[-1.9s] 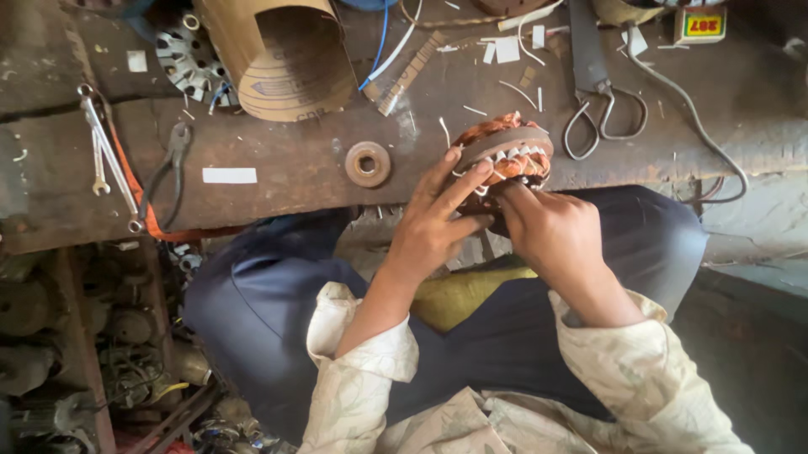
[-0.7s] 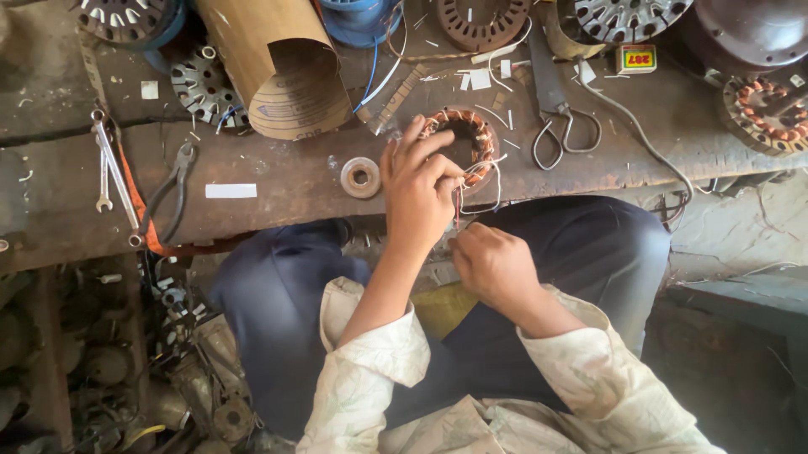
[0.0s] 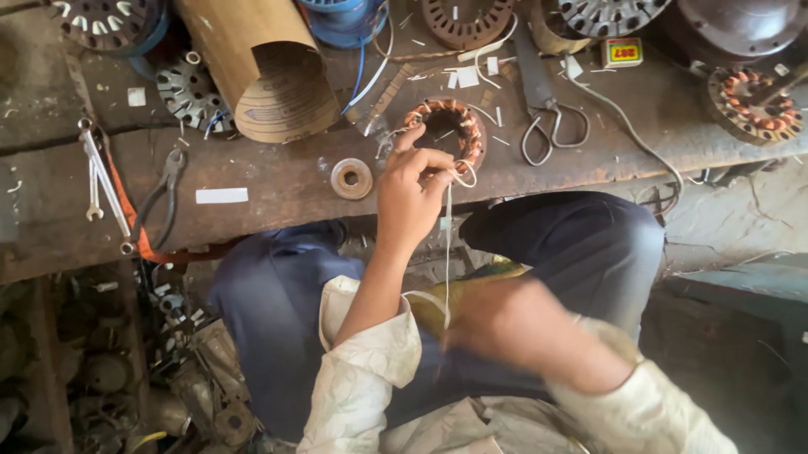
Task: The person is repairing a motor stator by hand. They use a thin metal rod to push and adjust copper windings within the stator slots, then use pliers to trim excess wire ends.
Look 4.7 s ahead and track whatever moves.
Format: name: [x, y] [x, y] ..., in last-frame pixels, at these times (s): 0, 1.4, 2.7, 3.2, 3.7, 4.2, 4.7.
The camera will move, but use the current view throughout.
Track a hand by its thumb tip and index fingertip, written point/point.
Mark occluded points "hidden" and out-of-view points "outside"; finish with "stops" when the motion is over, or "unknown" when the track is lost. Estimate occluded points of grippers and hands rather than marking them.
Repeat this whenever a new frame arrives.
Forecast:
copper-wound motor stator: [443, 137] [432, 139] [432, 146] [419, 136] [414, 145] [437, 135] [436, 134]
white binding string: [448, 246] [440, 184] [402, 209] [430, 220] [423, 224] [434, 215] [446, 205]
left hand: [450, 171]/[445, 168] [427, 170]/[423, 168] [370, 235]/[375, 230] [390, 276]/[410, 281] [433, 292]/[435, 285] [465, 221]/[440, 205] [458, 180]/[444, 153]
right hand: [452, 343]/[466, 325] [458, 260]/[448, 250] [447, 175]/[454, 158] [432, 173]/[446, 155] [423, 176]/[452, 157] [451, 197]/[442, 179] [451, 218]/[447, 202]

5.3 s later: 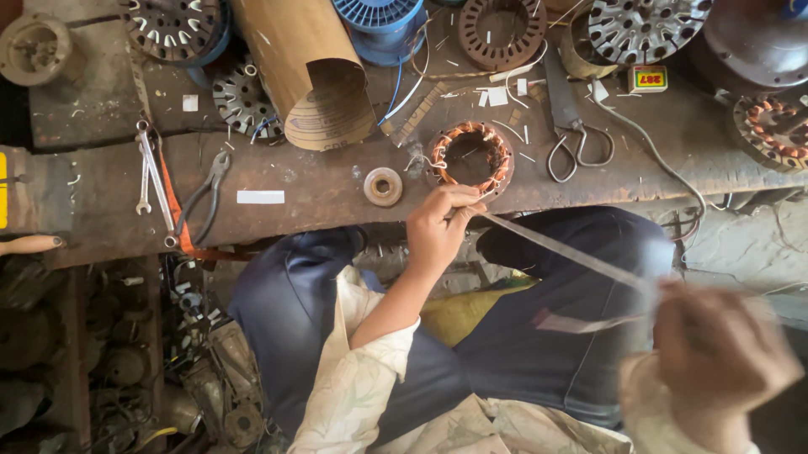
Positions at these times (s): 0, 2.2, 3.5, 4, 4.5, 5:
copper-wound motor stator: [471, 160] [494, 179] stops
white binding string: [562, 250] hidden [515, 198] [509, 200] [505, 193] [505, 193]
thin metal needle rod: [543, 318] hidden [515, 217] [506, 215] hidden hidden
left hand: [481, 202]/[474, 199] [477, 232]/[481, 211] [482, 232]/[478, 228] [479, 230]/[479, 224] stops

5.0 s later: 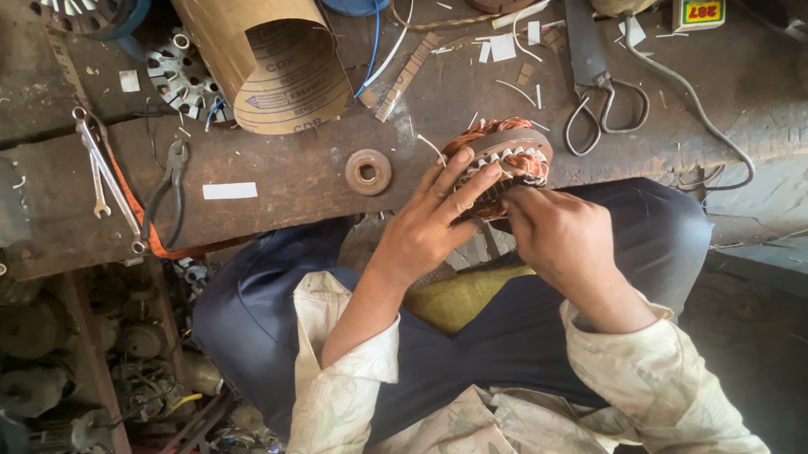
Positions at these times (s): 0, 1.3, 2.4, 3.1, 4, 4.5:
copper-wound motor stator: [497, 166] [475, 137] [478, 135] [477, 141] [471, 137] [471, 137]
white binding string: [508, 174] [511, 205] [484, 199] [490, 159] [475, 169] [470, 167]
thin metal needle rod: hidden hidden [515, 231] hidden hidden [486, 173]
left hand: [476, 221]/[476, 212] [509, 205]/[504, 201] [486, 157]/[476, 157] [482, 155]/[470, 151] [462, 143]/[456, 145] [457, 167]/[449, 168]
right hand: [509, 202]/[509, 196] [475, 241]/[482, 228] [466, 282]/[485, 265] [486, 250]/[490, 236] [481, 307]/[474, 270] [511, 188]/[509, 158]

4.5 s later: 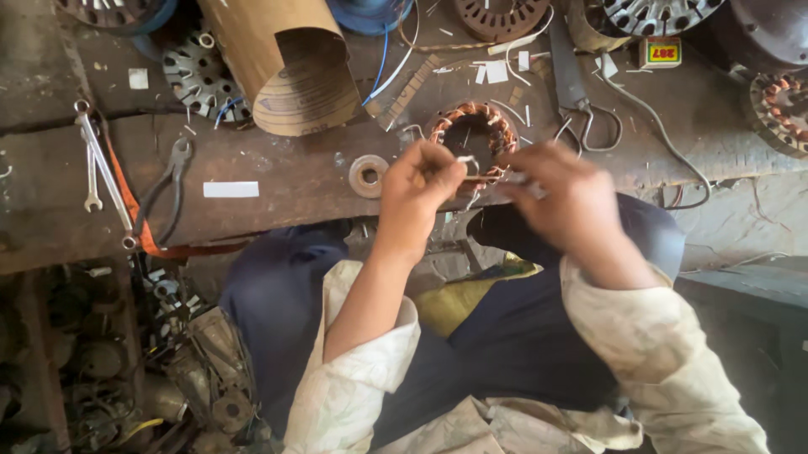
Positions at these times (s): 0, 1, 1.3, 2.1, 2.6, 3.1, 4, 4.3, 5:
copper-wound motor stator: [473, 143] [472, 154] [477, 152] [475, 156] [473, 161] [470, 157] [470, 152] [470, 156] [472, 159]
white binding string: [472, 172] [463, 190] [472, 206] [457, 257] [480, 240] [470, 233] [447, 193] [460, 181] [537, 331]
left hand: [461, 171]/[453, 172] [480, 210]/[466, 217] [469, 258]/[459, 262] [434, 289]/[425, 285] [475, 291]/[485, 299] [452, 277]/[461, 281] [468, 196]/[450, 203] [473, 196]/[473, 170] [587, 448]/[557, 389]
right hand: [507, 192]/[506, 165] [493, 184]/[488, 175] [495, 185]/[491, 174] [488, 189]/[489, 176] [485, 198]/[488, 185] [481, 185]/[488, 176] [480, 208]/[484, 179] [481, 210]/[486, 183] [481, 228]/[460, 217]

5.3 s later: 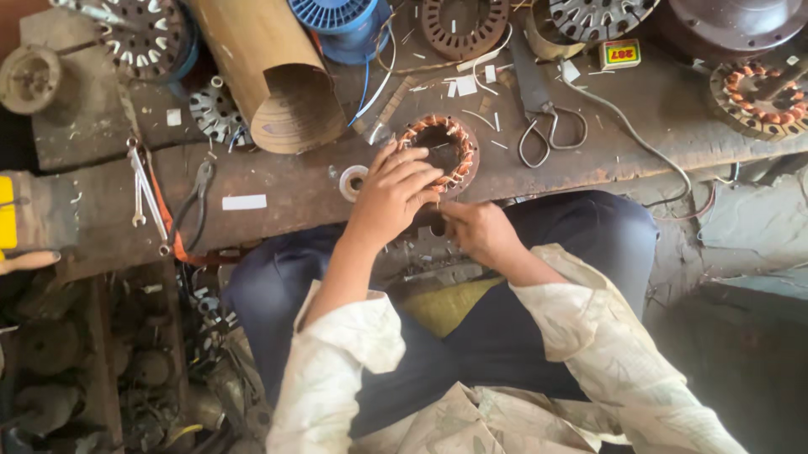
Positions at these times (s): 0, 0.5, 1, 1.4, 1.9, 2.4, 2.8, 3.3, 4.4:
copper-wound motor stator: [438, 155] [440, 155] [439, 165] [443, 160] [436, 161] [440, 166] [437, 162] [449, 163] [461, 196]
white binding string: [472, 251] [451, 178] [445, 209] [455, 204] [516, 240] [593, 227] [482, 263] [455, 248] [462, 193]
thin metal needle rod: hidden hidden hidden hidden [555, 299] hidden hidden hidden [476, 221]
left hand: [441, 196]/[441, 169] [440, 199]/[443, 171] [449, 191]/[446, 178] [452, 196]/[446, 169] [445, 194]/[444, 192] [439, 201]/[441, 194] [439, 196]/[440, 194] [447, 199]/[441, 189] [455, 238]/[457, 230]
right hand: [456, 223]/[441, 214] [474, 200]/[458, 196] [499, 205]/[483, 226] [468, 228]/[457, 238] [582, 284]/[568, 291] [719, 239]/[726, 242] [556, 330]/[562, 315] [555, 354]/[539, 355] [495, 231]/[489, 221]

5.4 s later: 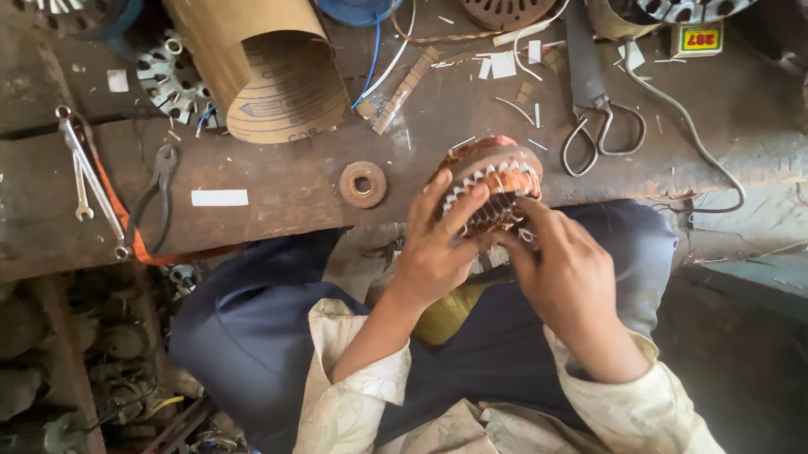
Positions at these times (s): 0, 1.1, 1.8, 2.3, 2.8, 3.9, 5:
copper-wound motor stator: [490, 185] [477, 149] [478, 148] [479, 148] [475, 146] stops
white binding string: [520, 231] [502, 192] [496, 192] [497, 187] [438, 269] [468, 219] [456, 227]
left hand: [489, 240]/[490, 232] [482, 188]/[479, 177] [484, 187]/[479, 176] [485, 187]/[480, 177] [488, 185]/[475, 177] [509, 271]/[499, 272] [398, 231]/[416, 243]
right hand: [506, 231]/[517, 210] [470, 235]/[484, 240] [460, 234]/[481, 242] [463, 235]/[479, 239] [448, 418]/[473, 400] [488, 176]/[499, 169] [473, 189]/[485, 170]

